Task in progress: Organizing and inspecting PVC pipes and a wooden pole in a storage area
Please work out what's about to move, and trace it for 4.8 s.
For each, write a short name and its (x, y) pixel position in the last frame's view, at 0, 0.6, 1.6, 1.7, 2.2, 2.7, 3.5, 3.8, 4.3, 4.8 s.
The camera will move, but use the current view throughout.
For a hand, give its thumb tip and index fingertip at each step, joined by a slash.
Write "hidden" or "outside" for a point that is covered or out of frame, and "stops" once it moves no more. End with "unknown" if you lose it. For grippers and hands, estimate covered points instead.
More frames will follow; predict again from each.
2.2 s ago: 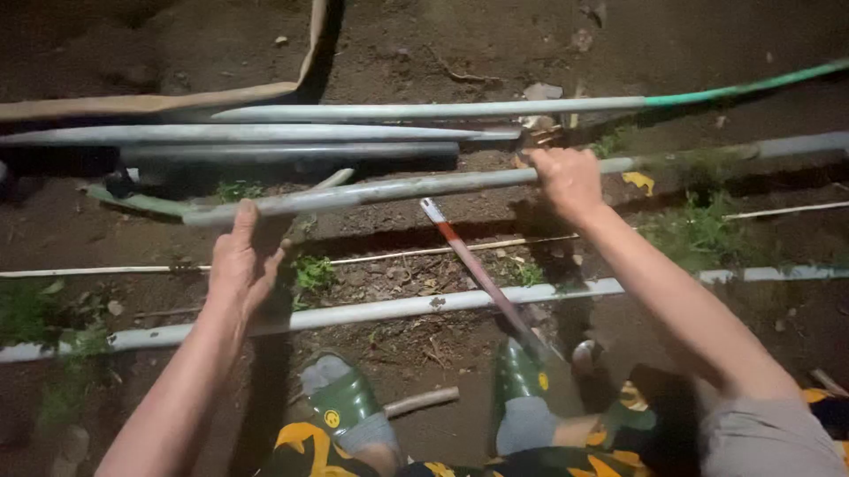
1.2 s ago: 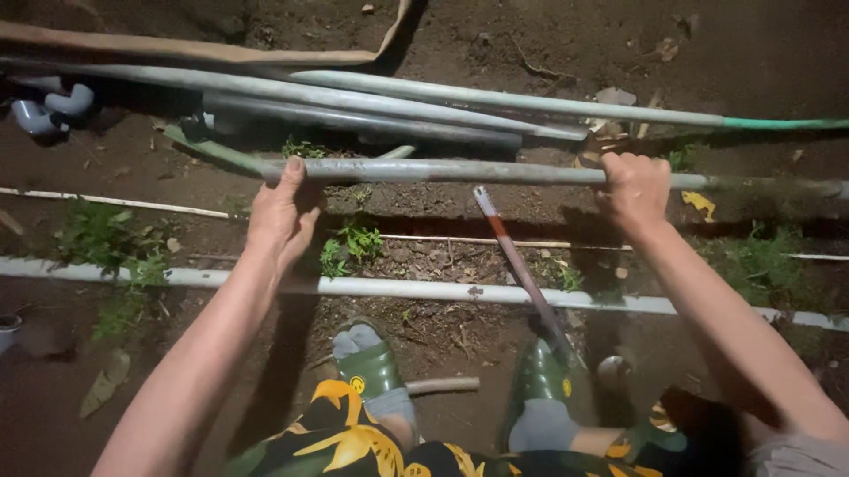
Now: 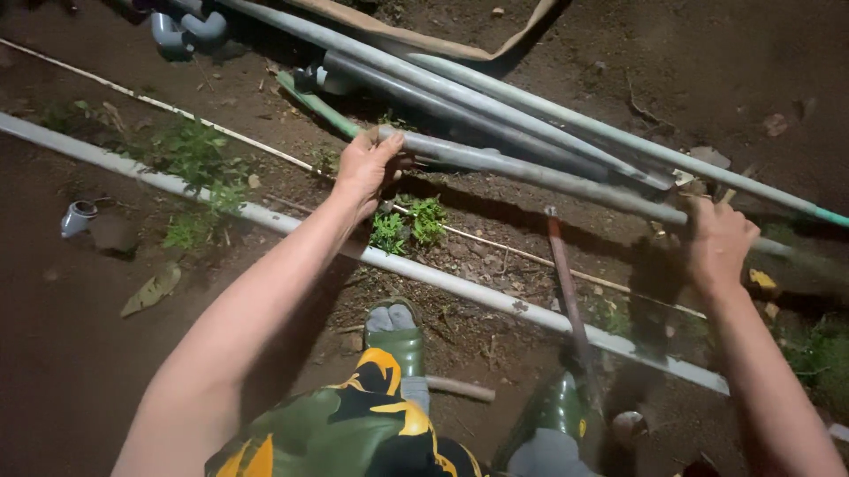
long dirty gray PVC pipe: (604, 195) (583, 211) (576, 230) (568, 224) (525, 205) (547, 204) (525, 195) (531, 194) (526, 195) (569, 196)
short dark gray PVC pipe: (467, 117) (467, 117) (450, 117) (447, 114) (321, 112) (320, 122) (241, 117) (237, 113) (237, 116) (263, 94)
left hand: (402, 136)/(394, 134) (399, 142)/(397, 156) (399, 155)/(396, 165) (399, 156)/(392, 161) (415, 142)/(400, 109) (390, 131)/(392, 139) (278, 95)/(288, 111) (283, 97)/(289, 112) (299, 101)/(296, 120) (320, 116)/(313, 115)
right hand: (662, 242)/(686, 198) (616, 219)/(632, 198) (558, 188)/(568, 169) (558, 182)/(573, 156) (486, 166)/(488, 136) (527, 193)/(538, 161) (552, 189)/(580, 178) (550, 188)/(581, 185) (552, 187)/(579, 186) (582, 152)/(593, 153)

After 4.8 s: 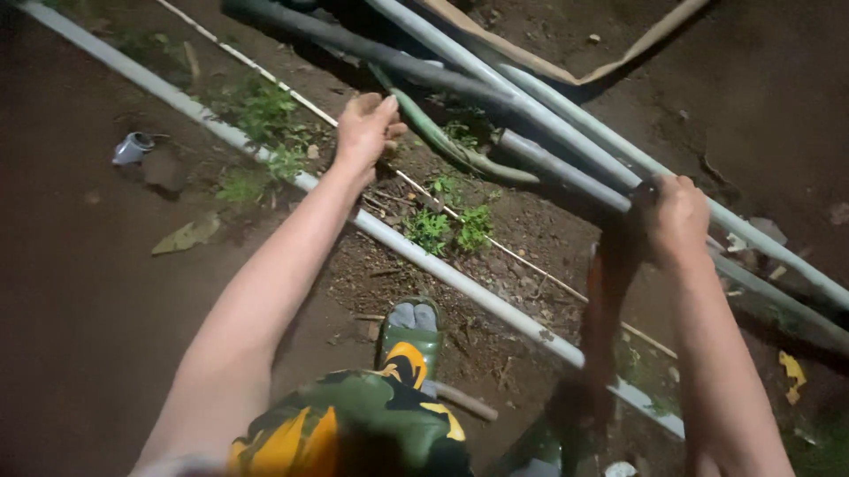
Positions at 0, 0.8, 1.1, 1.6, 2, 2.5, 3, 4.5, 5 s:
long dirty gray PVC pipe: (696, 249) (679, 331) (679, 331) (679, 331) (679, 331) (688, 297) (730, 295) (691, 280) (691, 280)
light gray PVC pipe with elbow: (464, 60) (416, 48) (412, 61) (470, 102) (329, 73) (332, 75) (349, 64) (397, 115) (418, 117)
pale pipe joined to green hose: (670, 179) (670, 179) (670, 179) (670, 179) (670, 179) (670, 179) (670, 179) (626, 160) (619, 171)
left hand: (391, 100)/(383, 98) (404, 108)/(401, 109) (404, 111)/(401, 111) (413, 113)/(411, 113) (488, 187)/(490, 168) (374, 86)/(375, 95) (379, 58)/(378, 74) (366, 84)/(365, 97) (359, 87)/(364, 110)
right hand: (640, 194)/(650, 198) (633, 201)/(646, 195) (610, 241)/(620, 220) (606, 224)/(637, 231) (508, 246)/(519, 230) (539, 233)/(565, 223) (622, 242)/(644, 235) (672, 214)/(686, 192) (674, 220)/(677, 209)

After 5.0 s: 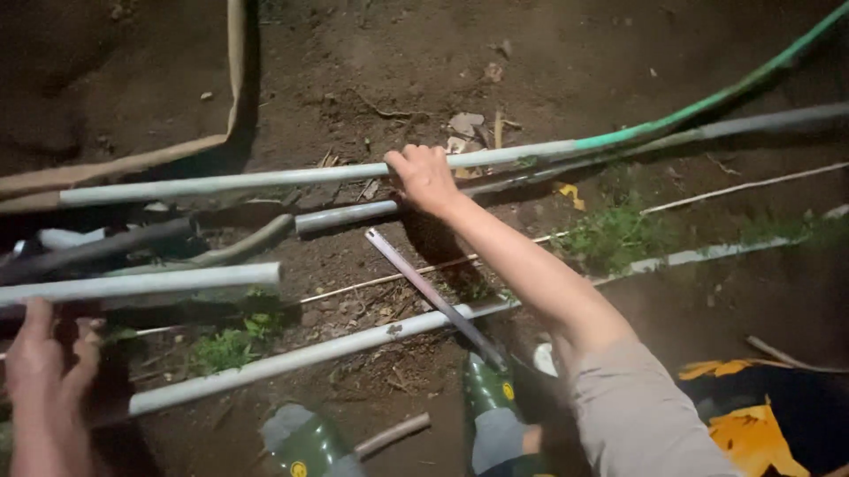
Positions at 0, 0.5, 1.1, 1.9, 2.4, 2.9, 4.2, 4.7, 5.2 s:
light gray PVC pipe with elbow: (93, 288) outside outside stops
pale pipe joined to green hose: (325, 174) (379, 165) (332, 133) (372, 140) stops
flat tan pole-like hose: (172, 154) (172, 154) (172, 154) (172, 154) (172, 154) (137, 137) (446, 241) (399, 191) (401, 181)
left hand: (37, 296)/(72, 305) (60, 280)/(77, 275) (76, 289)/(90, 288) (79, 289)/(90, 285) (86, 281)/(92, 292) (90, 166)/(97, 158) (410, 281)/(409, 229) (279, 242)/(249, 198) (311, 227)/(278, 206)
right hand: (398, 171)/(392, 162) (401, 176)/(414, 168) (408, 140)/(406, 120) (433, 218)/(417, 201) unknown

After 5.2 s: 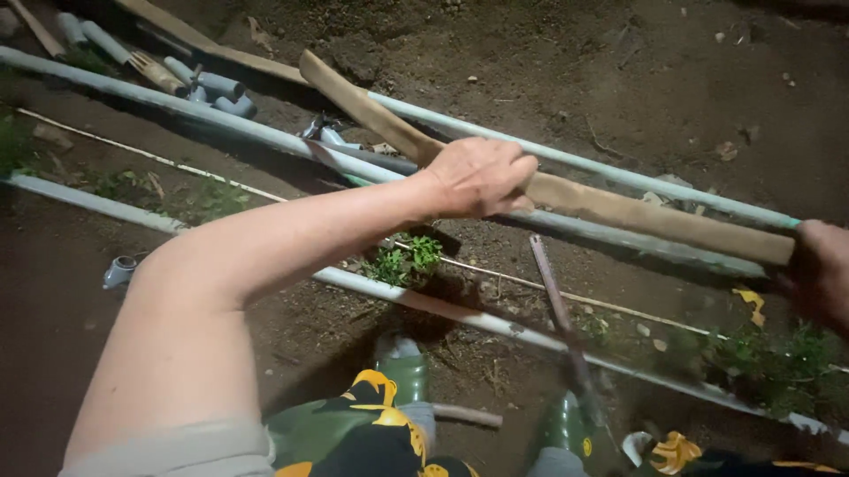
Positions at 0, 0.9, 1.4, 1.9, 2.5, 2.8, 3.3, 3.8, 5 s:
flat tan pole-like hose: (597, 205) (609, 180) (659, 173) (666, 177) (657, 205) (672, 171) outside outside outside
left hand: (533, 203)/(517, 175) (485, 123)/(477, 124) (578, 124)/(573, 112) (574, 103)/(548, 108) (620, 199)/(633, 162) (633, 195)/(689, 137) outside outside outside
right hand: (773, 274)/(810, 260) (805, 270)/(821, 231) (785, 230)/(811, 231) (799, 246)/(820, 249) (680, 264)/(691, 210) (681, 205)/(693, 163) outside outside outside

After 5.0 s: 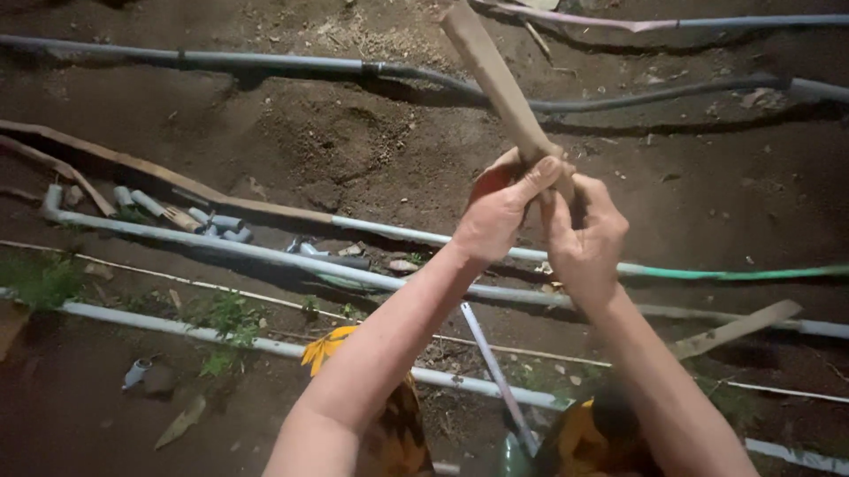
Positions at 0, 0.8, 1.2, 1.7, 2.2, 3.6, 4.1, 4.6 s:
flat tan pole-like hose: (547, 159) (529, 172) (530, 167) (522, 181) (535, 179) (516, 190) (531, 186) (536, 193)
left hand: (562, 163)/(562, 146) (505, 143)/(515, 116) (505, 134)/(515, 117) (497, 138)/(518, 124) (547, 180)/(547, 150) (511, 158)/(526, 137) (561, 225)/(553, 203) (563, 215)/(554, 195)
right hand: (554, 190)/(560, 180) (523, 190)/(532, 179) (523, 186)/(523, 176) (516, 206)/(538, 176) (526, 203)/(546, 170) (514, 238)/(519, 201) (526, 227)/(530, 206) (532, 223)/(534, 207)

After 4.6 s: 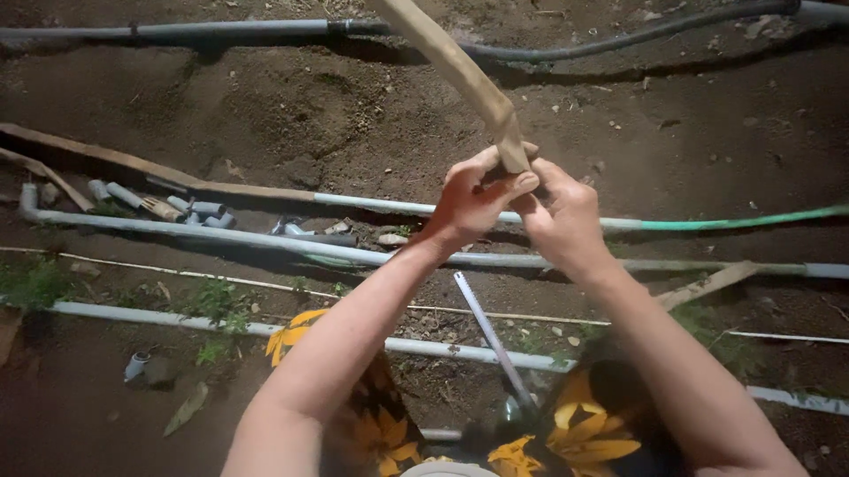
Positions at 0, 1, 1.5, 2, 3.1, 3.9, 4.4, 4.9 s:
flat tan pole-like hose: (513, 152) (506, 155) (513, 163) (517, 157) (513, 154) (504, 156) (502, 157) (500, 164)
left hand: (543, 174)/(534, 153) (535, 181)/(528, 167) (540, 176)/(530, 170) (553, 169)/(548, 153) (538, 164)/(529, 147) (524, 155)/(519, 128) (519, 157)/(515, 140) (489, 139)/(503, 125)
right hand: (512, 186)/(513, 168) (511, 190)/(512, 167) (506, 187)/(510, 183) (530, 187)/(523, 186) (517, 181)/(509, 175) (498, 179)/(506, 167) (499, 178)/(497, 177) (494, 185)/(496, 177)

